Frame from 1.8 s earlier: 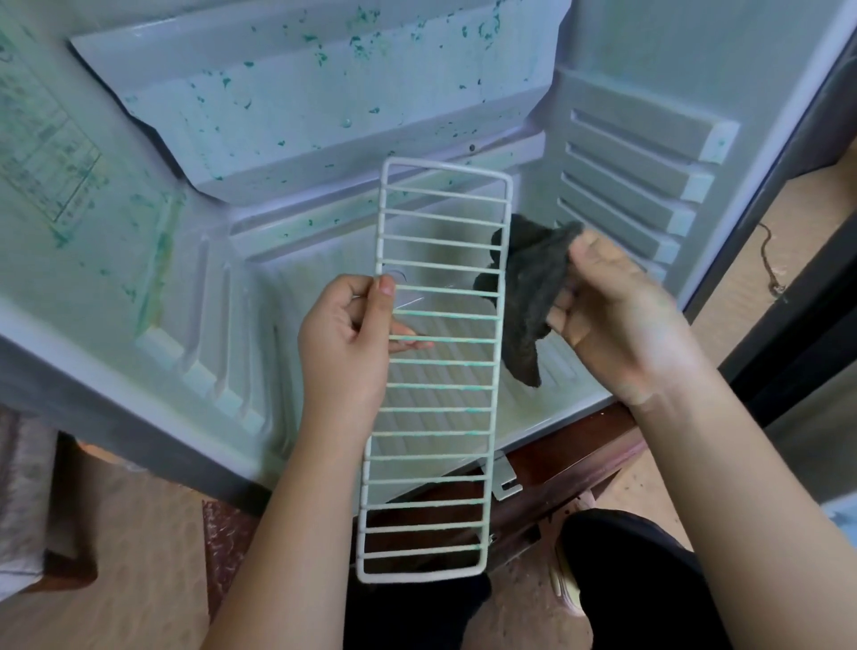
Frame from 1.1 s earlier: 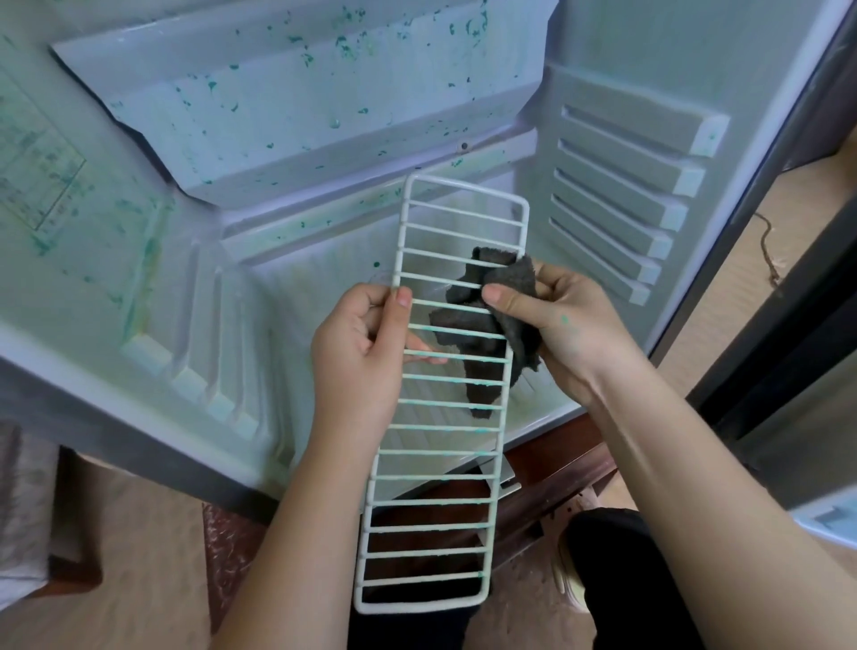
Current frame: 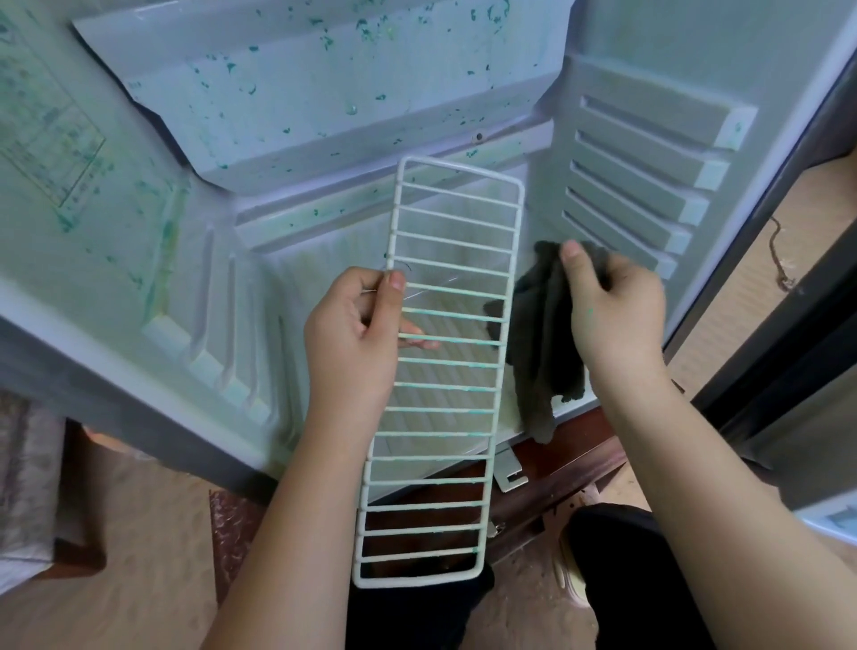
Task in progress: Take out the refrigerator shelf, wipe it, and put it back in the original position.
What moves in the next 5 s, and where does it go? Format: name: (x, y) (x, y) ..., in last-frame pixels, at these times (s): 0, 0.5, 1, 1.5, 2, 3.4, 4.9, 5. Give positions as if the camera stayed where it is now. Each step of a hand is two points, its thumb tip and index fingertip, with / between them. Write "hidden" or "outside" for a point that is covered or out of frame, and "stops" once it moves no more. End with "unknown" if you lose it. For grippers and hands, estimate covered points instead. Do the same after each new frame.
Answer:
white wire refrigerator shelf: (442, 366) (431, 376) (442, 370) (442, 356) (478, 341) (461, 361) (463, 357) (456, 365)
dark gray cleaning cloth: (545, 330) (476, 269) (461, 288) (493, 345) (511, 322) (506, 308) (465, 330) (466, 327)
left hand: (389, 273)/(403, 291) (383, 283)/(395, 304) (397, 290)/(409, 305) (390, 279)/(402, 295) (419, 280)/(428, 296) (424, 303)/(424, 295) (422, 306)/(422, 297) (415, 307)/(414, 297)
right hand: (567, 244)/(558, 285) (470, 310)/(457, 260) (433, 337)/(421, 293) (504, 301)/(494, 304) (531, 267)/(523, 262) (501, 308)/(500, 295) (435, 362)/(428, 353) (456, 350)/(450, 338)

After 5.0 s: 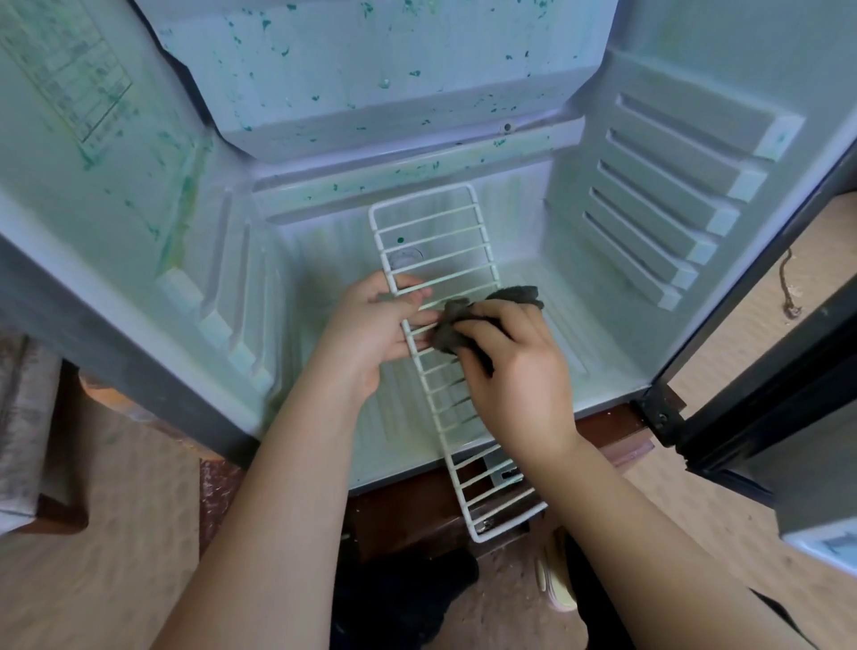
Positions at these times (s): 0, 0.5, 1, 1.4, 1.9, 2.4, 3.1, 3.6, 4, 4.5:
white wire refrigerator shelf: (463, 357) (475, 352) (474, 358) (471, 363) (460, 369) (458, 365) (467, 374) (496, 346) (507, 354) (470, 338)
dark gray cleaning cloth: (477, 319) (488, 329) (482, 334) (488, 326) (494, 324) (477, 333) (522, 349) (550, 327) (564, 335) (528, 359)
left hand: (427, 294)/(428, 283) (434, 300)/(440, 287) (434, 301)/(433, 292) (432, 304)/(432, 294) (415, 317)/(419, 308) (421, 312)/(418, 305) (435, 309)/(438, 299) (447, 304)/(446, 307) (452, 304)/(456, 318) (420, 279)/(426, 289)
right hand: (464, 341)/(460, 328) (439, 346)/(431, 331) (438, 365)/(426, 357) (490, 339)/(476, 330) (497, 338)/(487, 332) (480, 351)/(473, 339) (498, 318)/(519, 302) (549, 272)/(553, 250) (567, 252)/(555, 264) (524, 307)/(516, 317)

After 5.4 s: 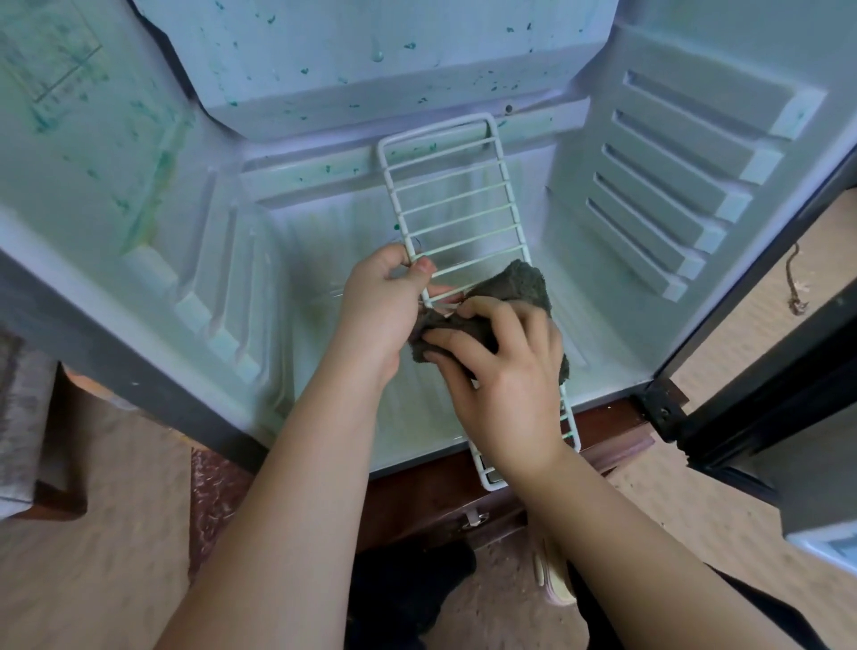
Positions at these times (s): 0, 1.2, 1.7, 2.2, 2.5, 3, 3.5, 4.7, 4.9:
white wire refrigerator shelf: (485, 308) (487, 269) (480, 217) stops
dark gray cleaning cloth: (491, 310) (479, 304) (474, 251) (556, 231) (478, 280) (484, 271) (538, 257) (559, 262) (531, 261)
left hand: (432, 258)/(440, 262) (427, 228)/(433, 235) (430, 177)/(433, 191) (426, 196)/(427, 220) (421, 189)/(426, 219) (430, 191)/(418, 226) (425, 192)/(425, 219) (429, 197)/(427, 219) (434, 208)/(428, 217)
right hand: (434, 339)/(435, 331) (444, 327)/(444, 300) (445, 276)/(444, 255) (553, 243)/(554, 225) (431, 286)/(432, 274) (451, 281)/(453, 272) (537, 265)/(540, 251) (561, 242)/(563, 220) (529, 286)/(527, 230)

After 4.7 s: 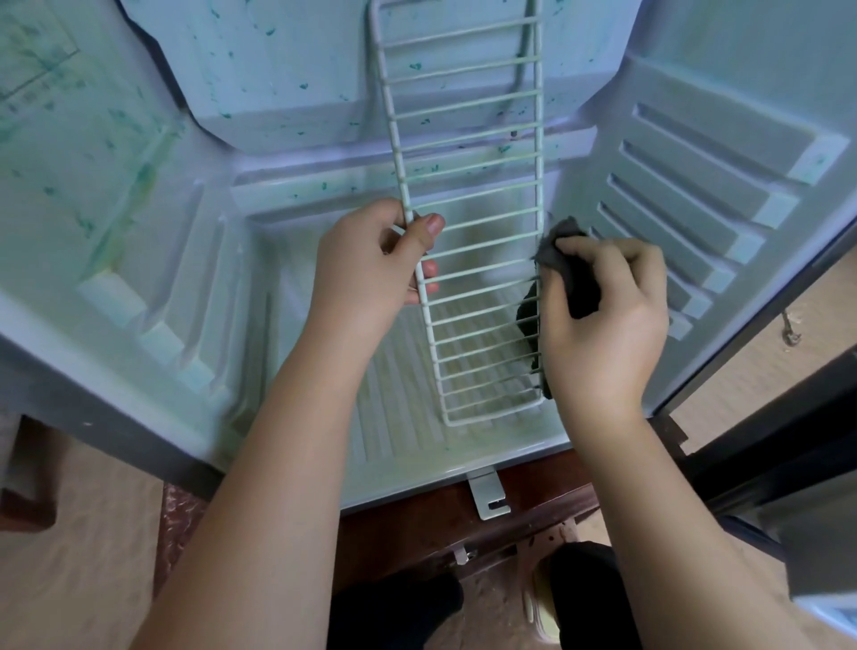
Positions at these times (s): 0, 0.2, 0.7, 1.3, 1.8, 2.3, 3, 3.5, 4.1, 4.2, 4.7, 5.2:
dark gray cleaning cloth: (561, 292) (533, 291) (527, 287) (548, 345) (442, 338) (501, 311) (473, 338) (532, 348) (539, 365) (540, 385) (539, 365) (460, 316)
left hand: (429, 220)/(426, 242) (434, 231)/(427, 240) (434, 257)/(431, 274) (436, 255)/(438, 279) (448, 249)/(441, 284) (437, 250)/(438, 282) (434, 249)/(436, 283) (430, 248)/(437, 274) (428, 250)/(435, 278) (429, 250)/(433, 281) (430, 250)/(432, 283) (435, 250)/(426, 288)
right hand: (564, 273)/(567, 249) (530, 317)/(530, 259) (528, 307)/(538, 269) (576, 309)/(584, 292) (454, 338)/(453, 315) (499, 342)/(498, 294) (462, 356)/(471, 325) (550, 326)/(543, 303) (551, 372)/(550, 357) (552, 388)/(553, 370) (553, 365)/(546, 353) (431, 339)/(430, 309)

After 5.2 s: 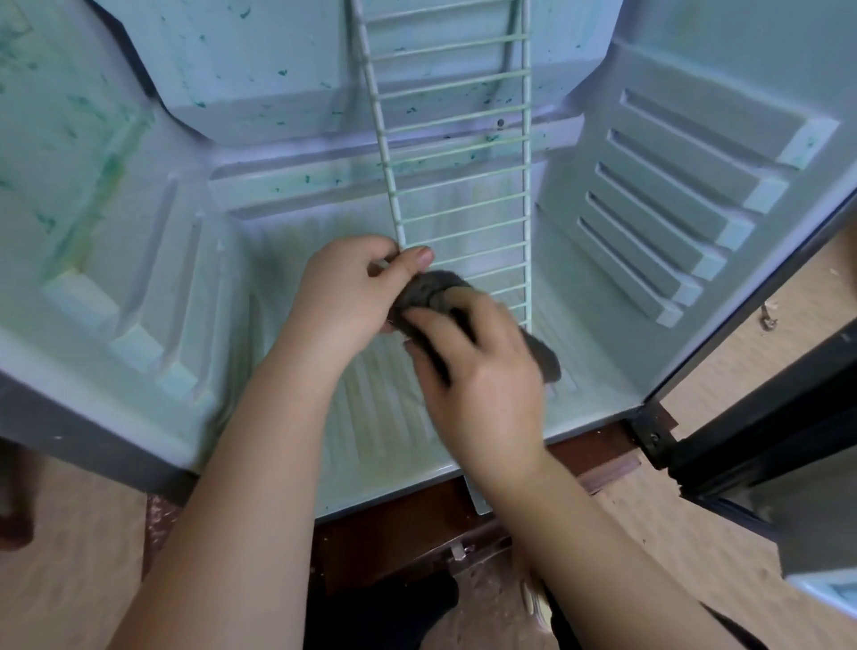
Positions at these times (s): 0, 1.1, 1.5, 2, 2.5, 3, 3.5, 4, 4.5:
white wire refrigerator shelf: (462, 225) (467, 226) (469, 227) (467, 224) (473, 222) (470, 223) (470, 218) (469, 215) (470, 209)
dark gray cleaning cloth: (451, 311) (482, 342) (447, 354) (484, 376) (520, 385) (522, 386) (534, 374) (522, 349) (539, 254)
left hand: (424, 244)/(416, 283) (428, 288)/(431, 318) (446, 283)/(440, 316) (433, 280)/(431, 314) stops
right hand: (423, 335)/(421, 305) (492, 351)/(482, 337) (434, 376)/(426, 365) (477, 376)/(466, 363) (537, 373)/(536, 345) (543, 388)/(529, 354) (535, 397)/(515, 375) (527, 357)/(535, 345) (526, 249)/(544, 232)

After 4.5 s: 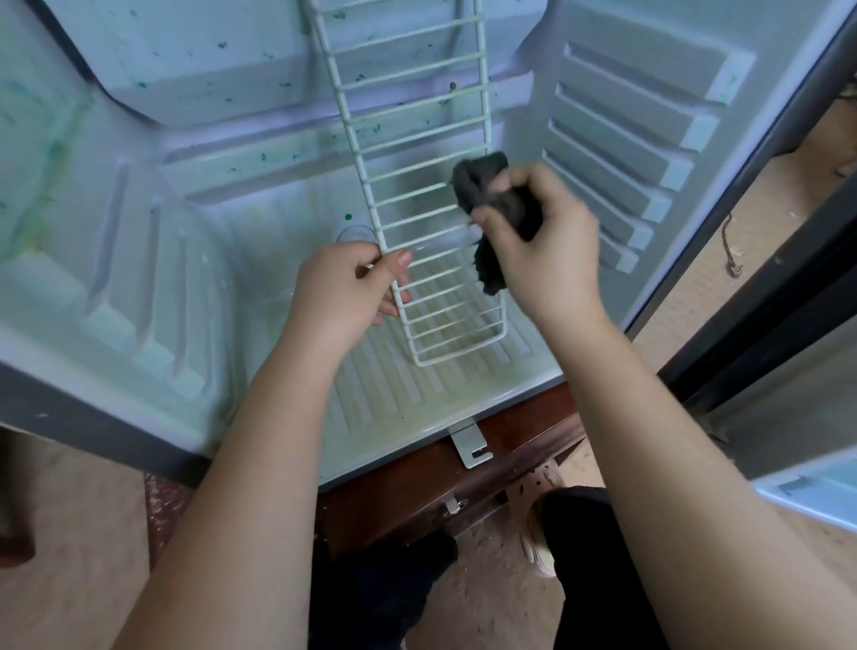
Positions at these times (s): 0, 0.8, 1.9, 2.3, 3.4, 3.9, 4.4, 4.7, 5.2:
white wire refrigerator shelf: (428, 174) (428, 175) (393, 182) (382, 160) stops
dark gray cleaning cloth: (497, 212) (490, 291) (491, 304) (516, 264) (456, 318) (411, 47) (422, 240) (301, 62) (402, 218)
left hand: (399, 250)/(405, 280) (383, 218)/(375, 216) (330, 143)/(359, 145) (305, 141)/(335, 139) (323, 141)/(346, 129) (311, 115)/(348, 108) (276, 99)/(330, 96) (221, 93)/(308, 88) (312, 129)/(325, 96)
right hand: (485, 208)/(499, 189) (462, 257)/(482, 252) (464, 258)/(473, 234) (505, 201)/(523, 198) (476, 336)/(447, 317) (419, 131)/(371, 45) (465, 239)/(420, 187) (317, 25)/outside (410, 273)/(373, 229)

